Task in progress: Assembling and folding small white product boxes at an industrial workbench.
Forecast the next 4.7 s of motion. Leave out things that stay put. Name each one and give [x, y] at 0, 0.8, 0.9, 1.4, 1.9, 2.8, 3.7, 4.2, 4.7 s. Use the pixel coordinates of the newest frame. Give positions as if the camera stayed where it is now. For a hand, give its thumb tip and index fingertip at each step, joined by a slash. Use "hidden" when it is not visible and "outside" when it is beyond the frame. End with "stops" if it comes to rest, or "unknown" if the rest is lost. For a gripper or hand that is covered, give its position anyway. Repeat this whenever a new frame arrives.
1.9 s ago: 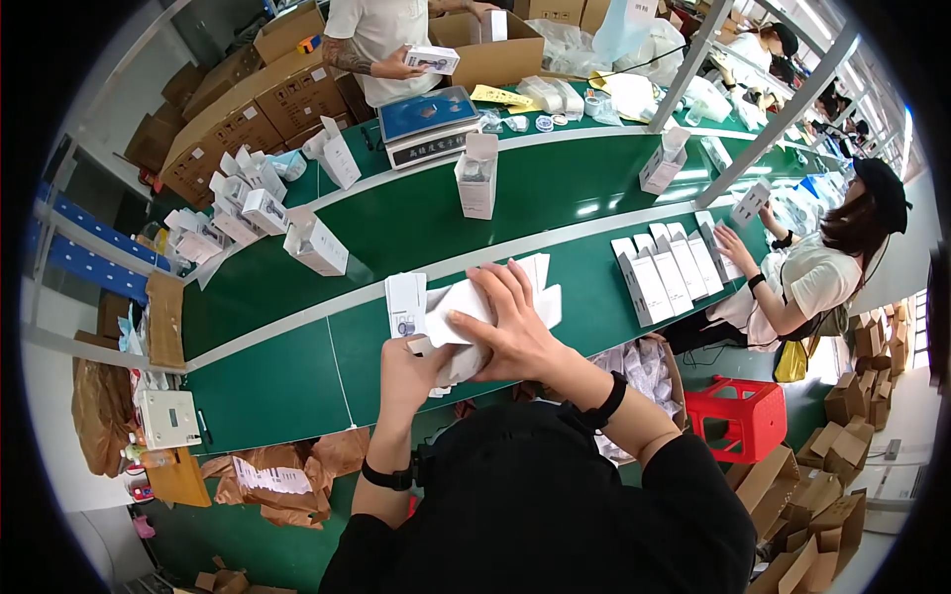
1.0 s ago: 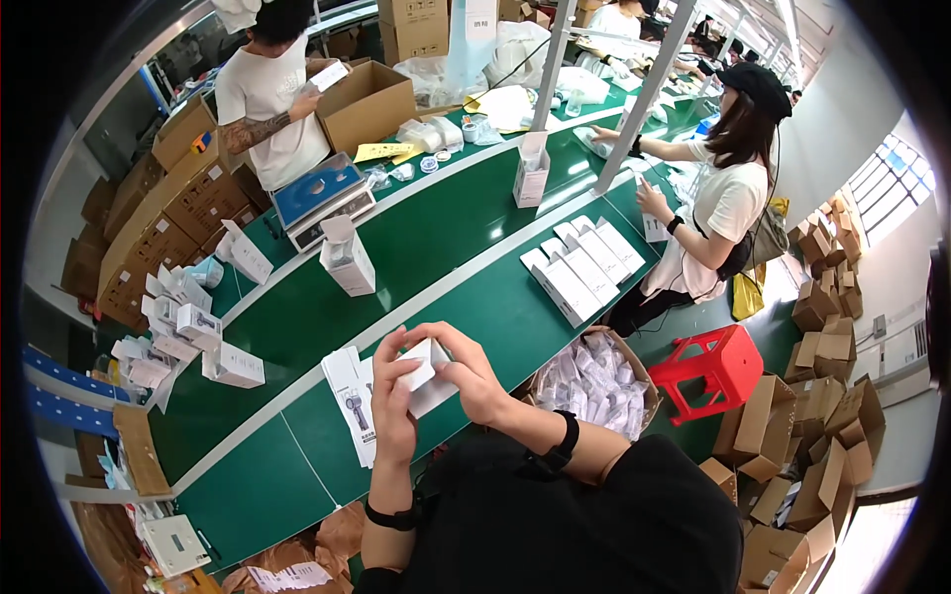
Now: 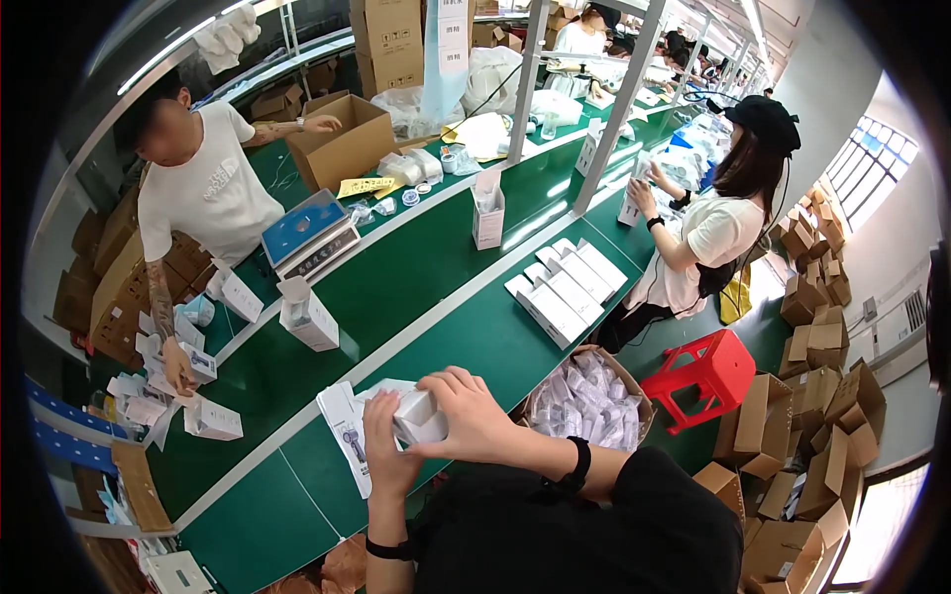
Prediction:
small white product box: [421, 417] [506, 328] stops
small white product box: hidden [355, 433] [381, 420] [383, 420] [400, 396] [430, 410] [529, 318] stops
small white product box: hidden hidden hidden hidden [345, 441] [345, 441] [389, 432] [368, 443] [378, 418]
left hand: [430, 436]/[396, 398] [382, 485]/[372, 462] [379, 469]/[372, 448] [370, 431]/[334, 405] [396, 404]/[380, 374] [434, 430]/[401, 389] [390, 470]/[380, 458] [370, 448]/[347, 426] [387, 405]/[370, 378]
right hand: [426, 425]/[421, 382] [450, 428]/[441, 397] [420, 446]/[399, 396] [407, 455]/[383, 382] [404, 400]/[387, 366] [428, 423]/[417, 383] [415, 458]/[384, 403] [409, 467]/[380, 400] [396, 388]/[385, 369]

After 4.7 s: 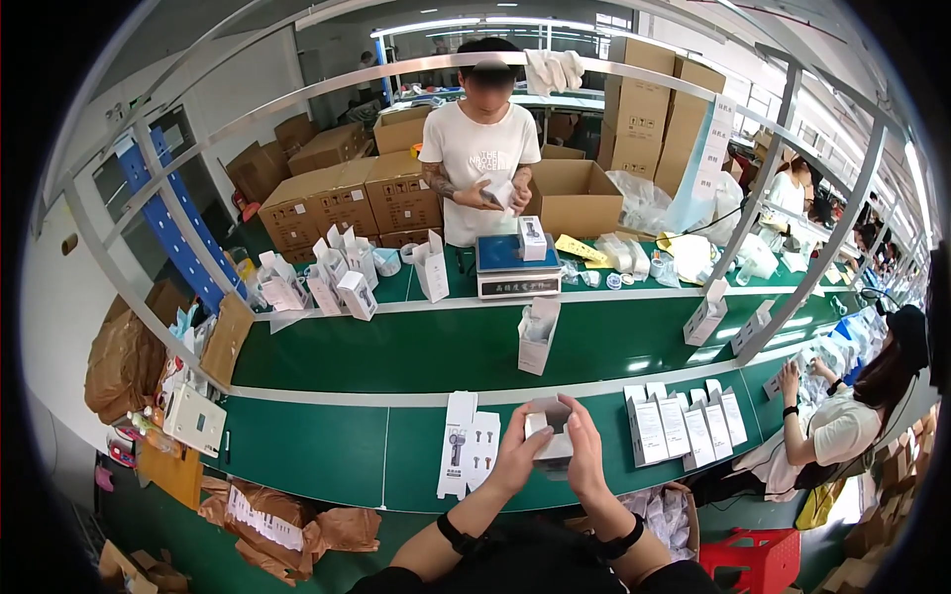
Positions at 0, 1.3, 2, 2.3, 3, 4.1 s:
small white product box: [550, 434] [644, 431] stops
small white product box: [465, 445] [453, 458] [517, 455] [519, 454] [548, 438] [600, 418]
left hand: [545, 432]/[542, 405] [449, 523]/[454, 494] [485, 473]/[478, 454] [501, 468]/[502, 420] [540, 432]/[542, 409] [480, 503]/[484, 454]
right hand: [562, 422]/[559, 405] [638, 467]/[658, 448] [509, 493]/[508, 445] [521, 483]/[540, 417] [561, 436]/[561, 410] [590, 461]/[606, 433]

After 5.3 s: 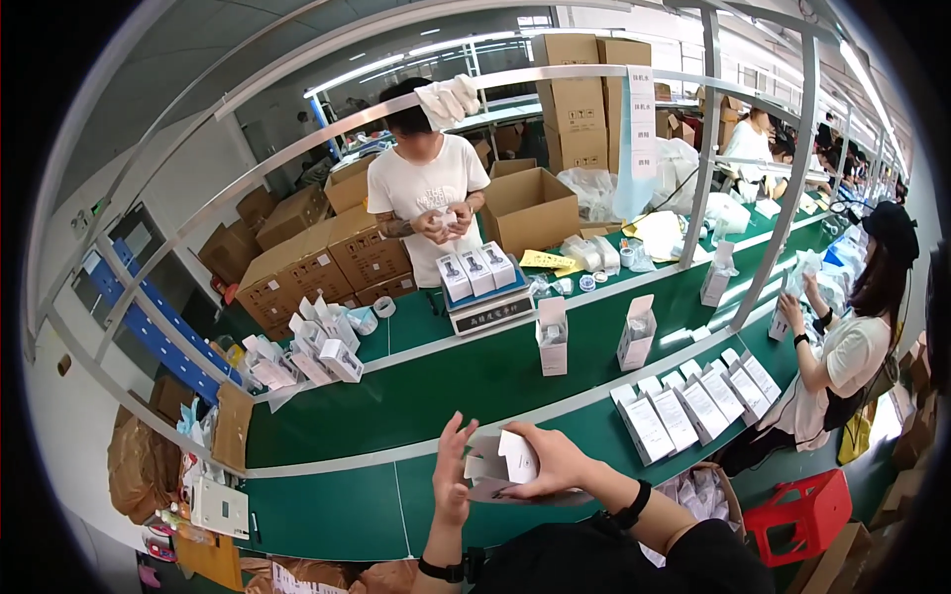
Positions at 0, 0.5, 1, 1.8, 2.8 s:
small white product box: [499, 465] [541, 432] [562, 438] [600, 426] [645, 422]
left hand: [477, 470]/[459, 432] [527, 444]/[514, 412] [540, 448]/[546, 437] [566, 485]/[562, 455] outside
right hand: [509, 492]/[507, 427] [538, 436]/[534, 411] [560, 440]/[554, 415] [594, 468]/[607, 433] [648, 454]/[659, 417]

